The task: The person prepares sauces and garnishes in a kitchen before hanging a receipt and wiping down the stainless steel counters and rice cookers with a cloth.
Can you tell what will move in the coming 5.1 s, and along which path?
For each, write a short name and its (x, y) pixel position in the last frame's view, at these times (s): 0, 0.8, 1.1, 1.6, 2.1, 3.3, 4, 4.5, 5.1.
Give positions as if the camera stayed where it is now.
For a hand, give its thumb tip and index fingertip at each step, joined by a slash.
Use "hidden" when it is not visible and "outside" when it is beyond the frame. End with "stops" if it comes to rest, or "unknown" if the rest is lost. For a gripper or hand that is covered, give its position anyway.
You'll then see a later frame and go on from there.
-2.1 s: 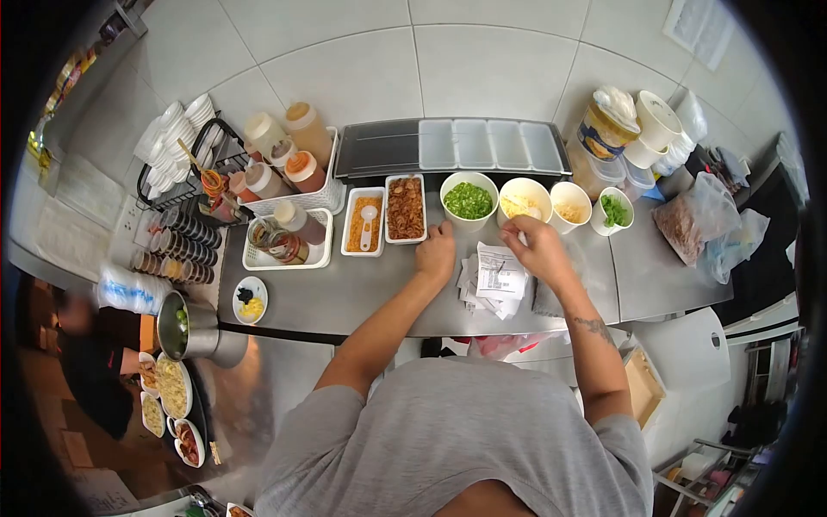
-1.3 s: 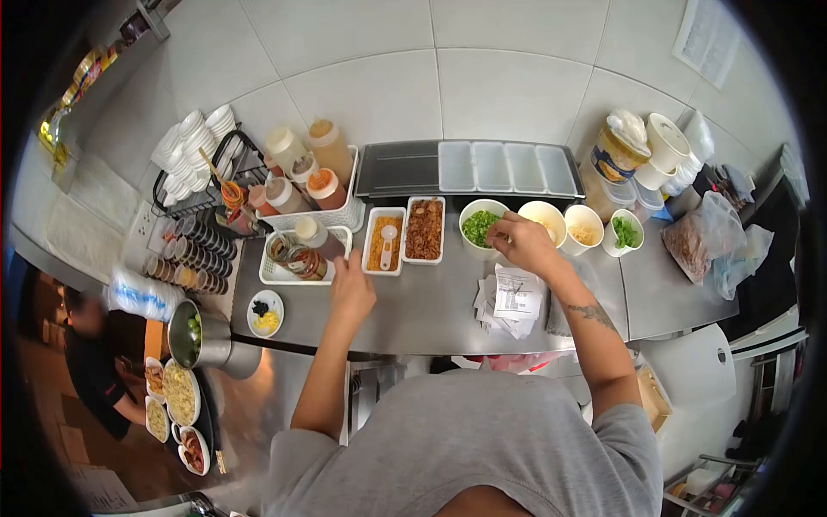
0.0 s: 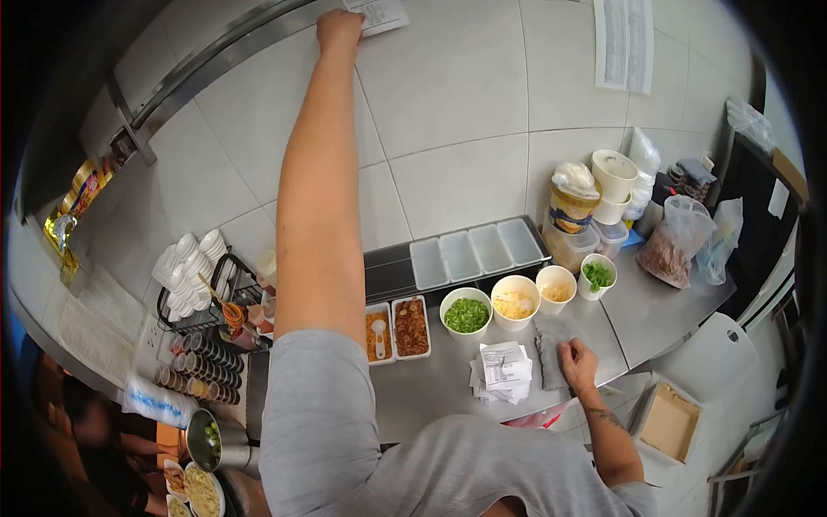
printed paper receipt: (379, 13) (306, 98) (305, 98) (306, 95) (296, 86) hidden hidden hidden hidden
left hand: (362, 17)/(359, 24) (309, 108)/(305, 122) (315, 120)/(310, 135) (311, 124)/(307, 135) (288, 87)/(280, 92) (248, 182)/(251, 165) outside outside outside
right hand: (566, 342)/(572, 352) (364, 121)/(334, 108) (366, 122)/(334, 107) (361, 122)/(337, 108) (374, 131)/(337, 100) (381, 137)/(344, 113) (592, 371)/(587, 365) (548, 378)/(547, 351) (574, 369)/(573, 353)

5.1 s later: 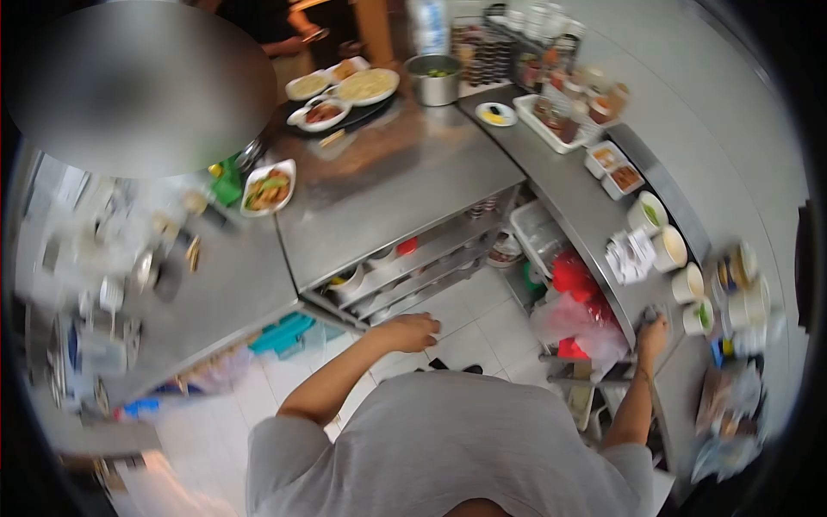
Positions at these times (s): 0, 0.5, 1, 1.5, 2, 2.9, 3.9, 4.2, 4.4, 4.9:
pile of paper receipts: (629, 256) (629, 256) (629, 256) (629, 256) (629, 256) (629, 256) (629, 256) (623, 248) (627, 263) (660, 312)
folded gray cloth: (650, 317) (594, 403) (564, 457) (554, 389) (494, 300) (595, 222) (600, 221) (600, 220) (599, 220) (611, 271)
left hand: (431, 342)/(433, 331) (252, 201)/(257, 203) (255, 199)/(262, 194) (289, 215)/(295, 219) (493, 272)/(505, 280) (600, 219)/(610, 207) (604, 210)/(612, 201) (604, 210)/(612, 201) (602, 211)/(611, 202) (606, 279)/(633, 265)
right hand: (648, 321)/(658, 315) (593, 408)/(608, 400) (556, 463)/(574, 457) (553, 399)/(565, 384) (512, 318)/(518, 297) (646, 85)/(627, 51) (665, 219)/(674, 222) (648, 227)/(645, 233) (655, 244)/(650, 253) (686, 304)/(680, 310)

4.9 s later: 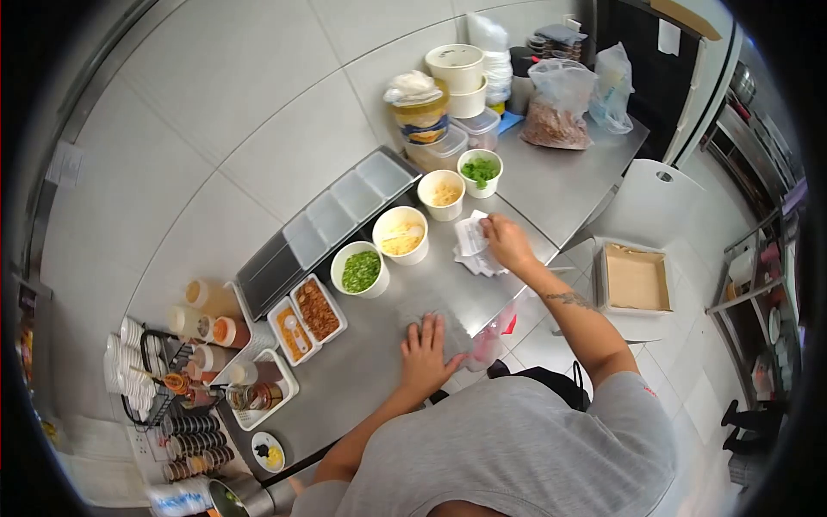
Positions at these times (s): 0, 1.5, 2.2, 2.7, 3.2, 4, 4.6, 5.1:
folded gray cloth: (442, 339) (628, 333) hidden hidden hidden hidden hidden hidden
left hand: (458, 355)/(438, 319) (639, 328)/(641, 321) unknown
right hand: (482, 223)/(487, 229) (675, 507)/(680, 499) unknown

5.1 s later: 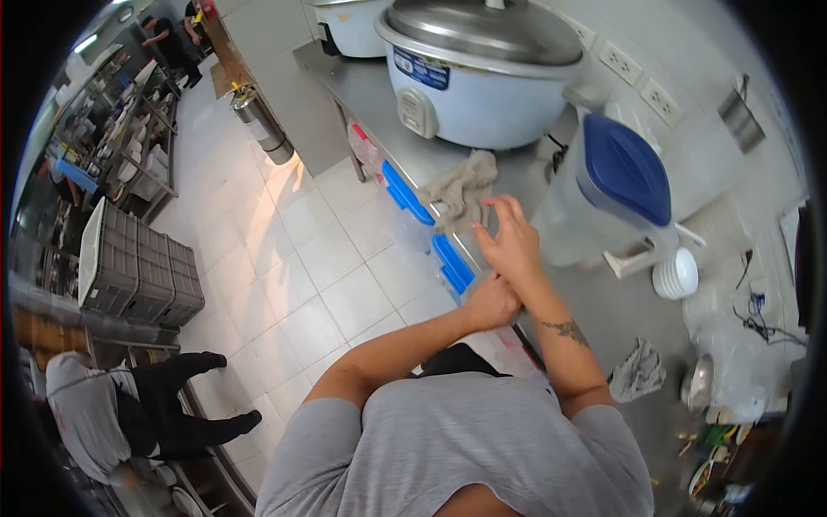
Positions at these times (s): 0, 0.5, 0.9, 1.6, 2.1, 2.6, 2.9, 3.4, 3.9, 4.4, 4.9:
folded gray cloth: (478, 287) (429, 192) (366, 91) (349, 34) (402, 67) (391, 86) (382, 101) (485, 278) (594, 318) (655, 328) (629, 313)
ragged gray cloth: (637, 371) (637, 371) (637, 371) (637, 371) (637, 371) (637, 371) (637, 371) (637, 371) (644, 372) (643, 397) (646, 401)
beige rag: (463, 187) (468, 181) (454, 178) (424, 167) (428, 177) (463, 159) (458, 194) (528, 284) stops
left hand: (519, 303)/(534, 288) (427, 216)/(457, 203) (358, 97)/(377, 86) (347, 43)/(359, 33) (421, 71)/(428, 58) (401, 89)/(413, 79) (368, 119)/(387, 107) (485, 263)/(505, 261) (599, 349)/(617, 334) (658, 355)/(671, 349) (624, 341)/(638, 321)
right hand: (479, 224)/(491, 200) (468, 172)/(478, 156) (462, 163)/(481, 150) (438, 150)/(456, 141) (441, 167)/(460, 156) (436, 151)/(452, 148) (449, 201)/(462, 197) (539, 314)/(567, 311) (619, 388)/(637, 386) (657, 390)/(666, 386) (684, 283)/(675, 286)

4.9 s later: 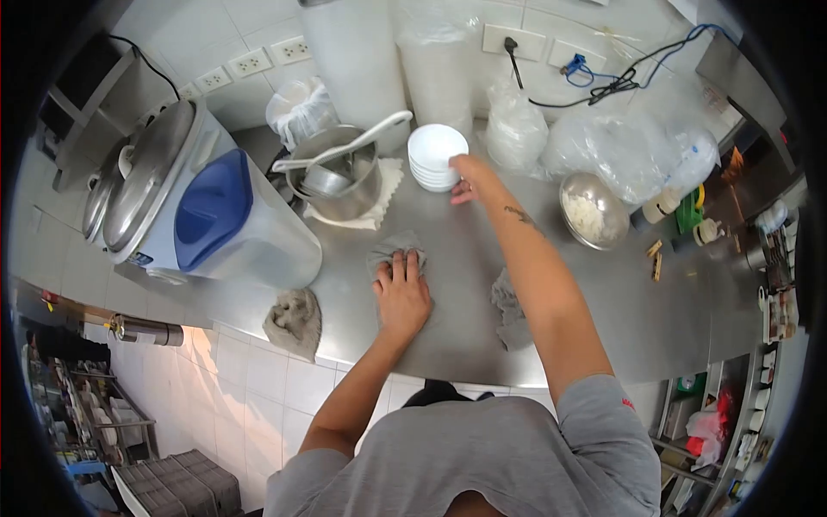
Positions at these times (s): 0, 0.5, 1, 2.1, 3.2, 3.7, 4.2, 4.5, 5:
folded gray cloth: (395, 256) (422, 146) hidden (471, 182) (594, 311) (526, 376) (507, 354) (504, 373) (471, 394)
stack of small white bowls: (437, 156) (483, 190) (474, 163) (407, 151) stops
steel bowl of rice: (593, 211) (593, 211) (593, 211) (593, 211) (638, 265) (608, 221) stops
left hand: (421, 280)/(415, 252) (424, 160)/(415, 140) (463, 212)/(466, 195) (489, 195)/(489, 174) (613, 318)/(628, 309) (510, 379)/(541, 376) (479, 309)/(493, 290) (460, 312)/(472, 305) (468, 311)/(483, 301)
right hand: (447, 158)/(458, 163) (499, 205)/(486, 204) (490, 180)/(478, 180) (546, 203)/(531, 217) (642, 302)/(631, 299) (627, 262)/(622, 264) (522, 312)/(512, 309) (525, 322)/(513, 322) (475, 372)/(470, 348)

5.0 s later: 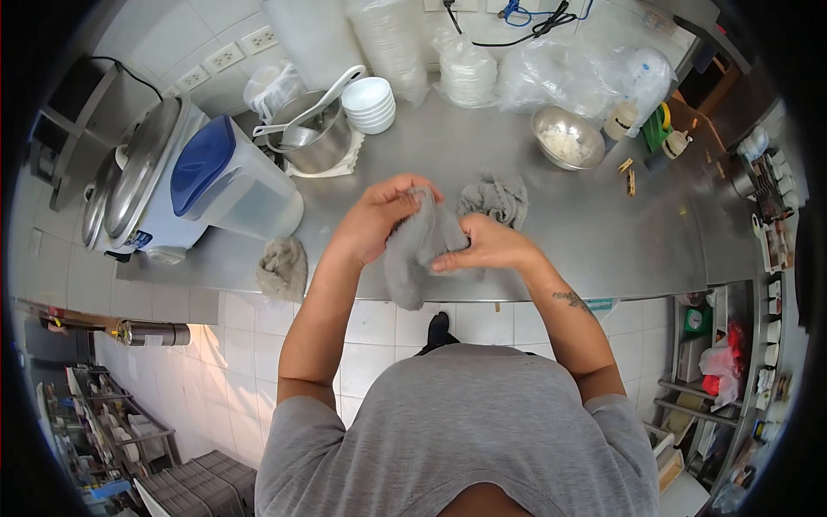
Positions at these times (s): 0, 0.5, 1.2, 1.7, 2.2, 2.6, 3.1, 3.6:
folded gray cloth: (419, 246) (376, 181) (408, 235) (421, 193) (610, 260) (674, 266) stops
ragged gray cloth: (495, 200) (495, 200) (487, 205) (561, 237) (674, 249) (686, 254) (627, 280) (589, 289)
left hand: (414, 188)/(430, 182) (370, 206)/(365, 181) (420, 263)/(432, 235) (442, 205)/(435, 176) (605, 281)/(606, 249) (652, 235)/(651, 225) (616, 252)/(618, 238) (550, 246)/(537, 237)
right hand: (438, 259)/(434, 244) (416, 188)/(410, 179) (479, 214)/(485, 189) (565, 246)/(575, 227) (683, 245)/(678, 235) (697, 252)/(683, 241) (640, 280)/(633, 258) (610, 270)/(597, 260)

